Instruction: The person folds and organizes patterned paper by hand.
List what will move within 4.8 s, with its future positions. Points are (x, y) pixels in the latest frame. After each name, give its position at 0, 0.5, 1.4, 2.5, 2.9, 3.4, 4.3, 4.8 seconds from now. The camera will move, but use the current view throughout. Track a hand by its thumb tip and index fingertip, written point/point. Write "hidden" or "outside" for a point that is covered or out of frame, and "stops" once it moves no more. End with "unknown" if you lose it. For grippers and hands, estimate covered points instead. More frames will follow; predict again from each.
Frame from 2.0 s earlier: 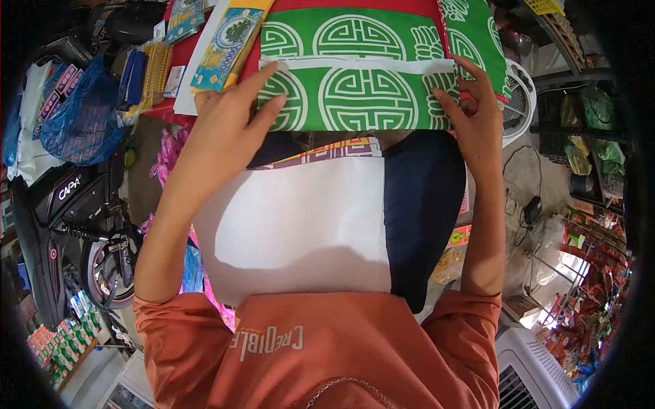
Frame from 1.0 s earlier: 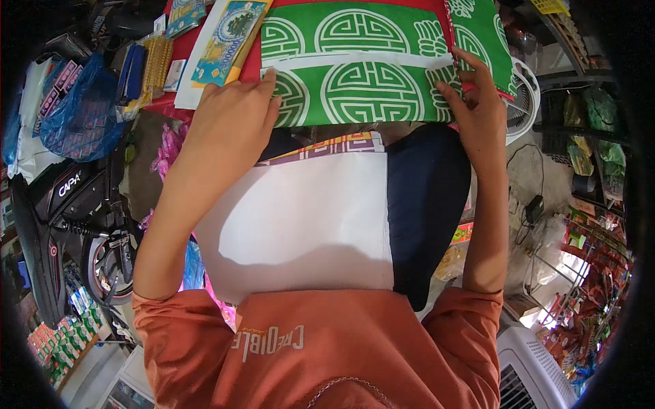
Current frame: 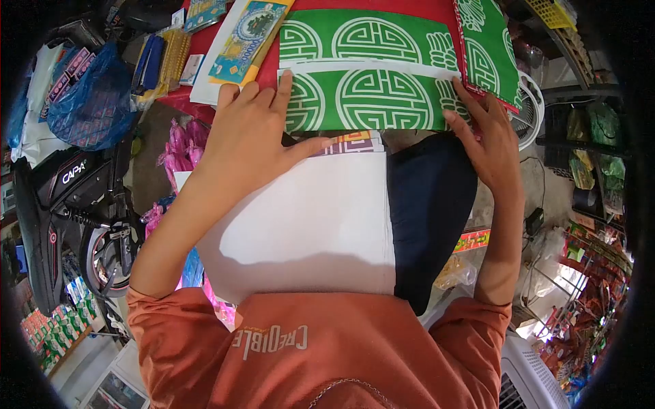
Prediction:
left hand: (323, 143)/(285, 74) (317, 138)/(285, 74) (284, 104)/(290, 75) (304, 114)/(325, 79) (308, 116)/(335, 84) (322, 131)/(348, 89) (350, 155)/(379, 88) (367, 168)/(400, 90)
right hand: (448, 115)/(460, 83) (442, 138)/(460, 82) (465, 103)/(459, 81) stops

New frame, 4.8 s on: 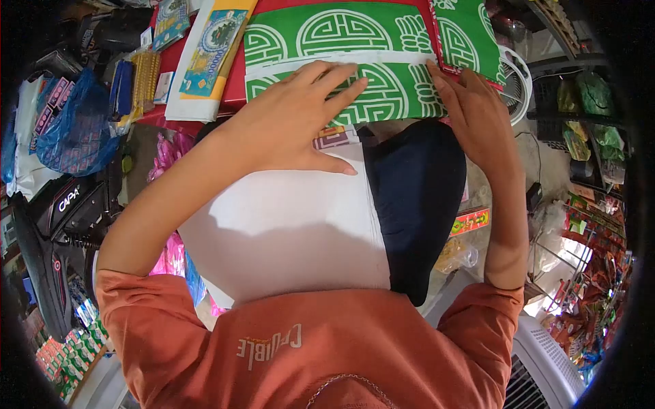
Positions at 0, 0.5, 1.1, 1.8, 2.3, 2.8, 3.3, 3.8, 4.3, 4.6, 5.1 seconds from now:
green paper sheet with white patterns: (343, 61) (357, 65) (355, 61) (348, 61) (344, 45) stops
left hand: (345, 165)/(370, 81) (345, 166)/(370, 80) (346, 157)/(380, 86) (335, 125)/(370, 82) (340, 114)/(366, 66) (352, 135)/(372, 67) (348, 134)/(373, 67) (348, 136)/(374, 67) (349, 135)/(371, 66) stops
right hand: (441, 87)/(437, 65) (363, 103)/(380, 71) (424, 141)/(438, 108) (400, 129)/(393, 100) (380, 100)/(387, 74) (409, 124)/(428, 89) (414, 135)/(444, 103) (392, 92)/(415, 59) (392, 84)/(415, 51) (402, 92)/(423, 58) (429, 130)/(449, 95)

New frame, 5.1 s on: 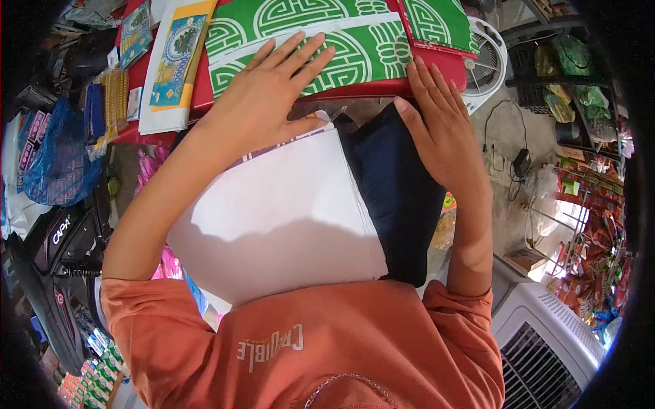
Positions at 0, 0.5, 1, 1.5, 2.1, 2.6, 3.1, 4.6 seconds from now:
green paper sheet with white patterns: (307, 35) (304, 39) (301, 41) (301, 40) (302, 41) (299, 39) (297, 41) (299, 46)
left hand: (323, 117)/(335, 51) (322, 115)/(333, 51) (318, 113)/(331, 50) (318, 113)/(332, 51) (315, 109)/(332, 51) (310, 97)/(331, 51) (311, 99)/(330, 51) (302, 102)/(322, 54)
right hand: (403, 105)/(419, 67) (361, 97)/(352, 67) (346, 125)/(341, 77) (391, 115)/(404, 77) (347, 128)/(360, 84) (362, 93)/(352, 75) (348, 97)/(347, 86) (343, 103)/(345, 99)

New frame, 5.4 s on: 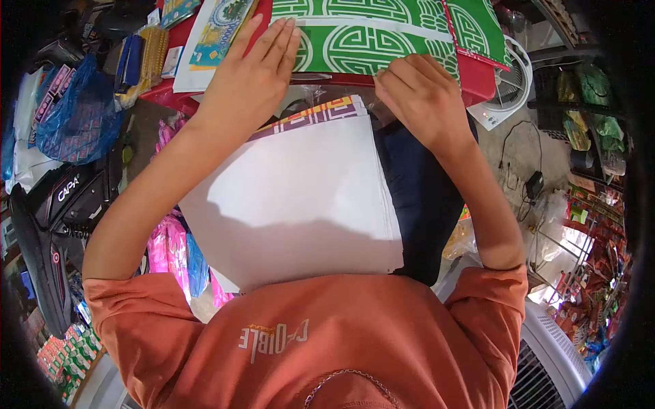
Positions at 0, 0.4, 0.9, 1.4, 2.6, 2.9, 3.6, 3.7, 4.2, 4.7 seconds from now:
green paper sheet with white patterns: (360, 27) (362, 22) (351, 19) (354, 14) (347, 27) (351, 23) (343, 19) stops
left hand: (269, 72)/(293, 30) (255, 66)/(275, 27) (236, 63)/(251, 20) (313, 64)/(347, 30) (323, 67)/(360, 45) (346, 76)/(365, 42) (347, 74)/(373, 39) (353, 73)/(374, 36) outside outside
right hand: (387, 86)/(388, 79) (383, 81)/(385, 74) (374, 74)/(381, 74) (384, 75)/(387, 68) (469, 108)/(471, 95) (458, 54)/(457, 30) outside outside outside outside

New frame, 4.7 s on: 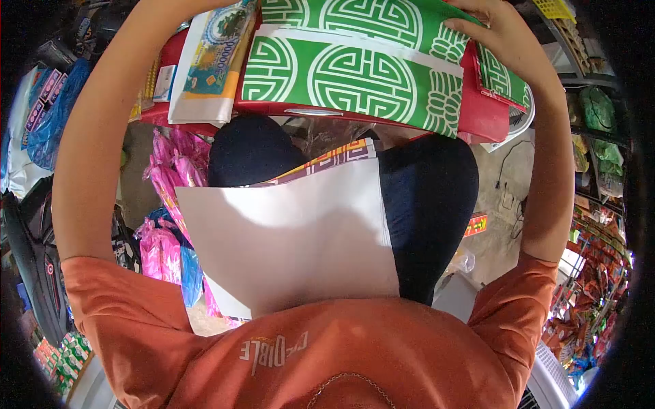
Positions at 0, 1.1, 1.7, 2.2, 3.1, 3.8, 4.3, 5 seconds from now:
green paper sheet with white patterns: (358, 48) (365, 59) (370, 67) (375, 77) (371, 83) stops
left hand: outside (292, 19)/outside (281, 27)/(294, 8) (293, 49)/(345, 23) (316, 89)/(354, 64) (301, 94)/(360, 81) (301, 94)/(360, 81) (342, 112)/(376, 83)
right hand: (458, 24)/(455, 17) (465, 56)/(460, 30) (475, 64)/(474, 48) (482, 83)/(463, 52) (442, 101)/(427, 64) (442, 99)/(425, 67) stops

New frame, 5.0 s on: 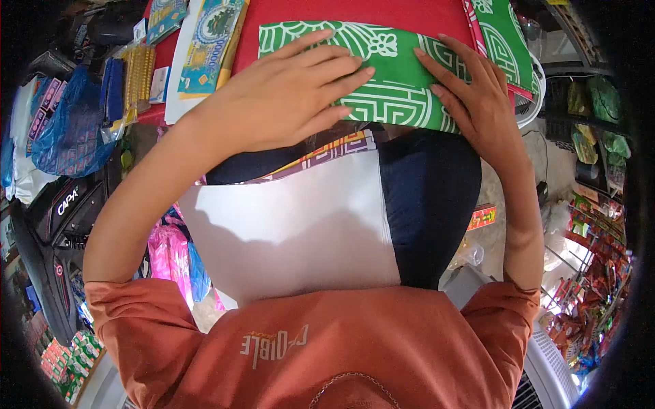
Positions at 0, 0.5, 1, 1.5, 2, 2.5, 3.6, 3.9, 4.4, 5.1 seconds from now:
green paper sheet with white patterns: (365, 72) (369, 72) (367, 72) (373, 73) (373, 72) (366, 74) (378, 72) (422, 80) hidden (505, 27)
left hand: (335, 102)/(369, 71) (342, 105)/(365, 72) (339, 107)/(363, 75) (338, 103)/(373, 72) (407, 100)/(402, 48) (326, 72)/(285, 15) (344, 66)/outside (388, 59)/(379, 29) unknown
right hand: (440, 88)/(421, 54) (386, 94)/(375, 48) (358, 85)/(372, 32) (439, 81)/(453, 39) (430, 84)/(449, 39) (431, 83)/(449, 41) (437, 82)/(455, 39) (508, 114)/(508, 81) unknown

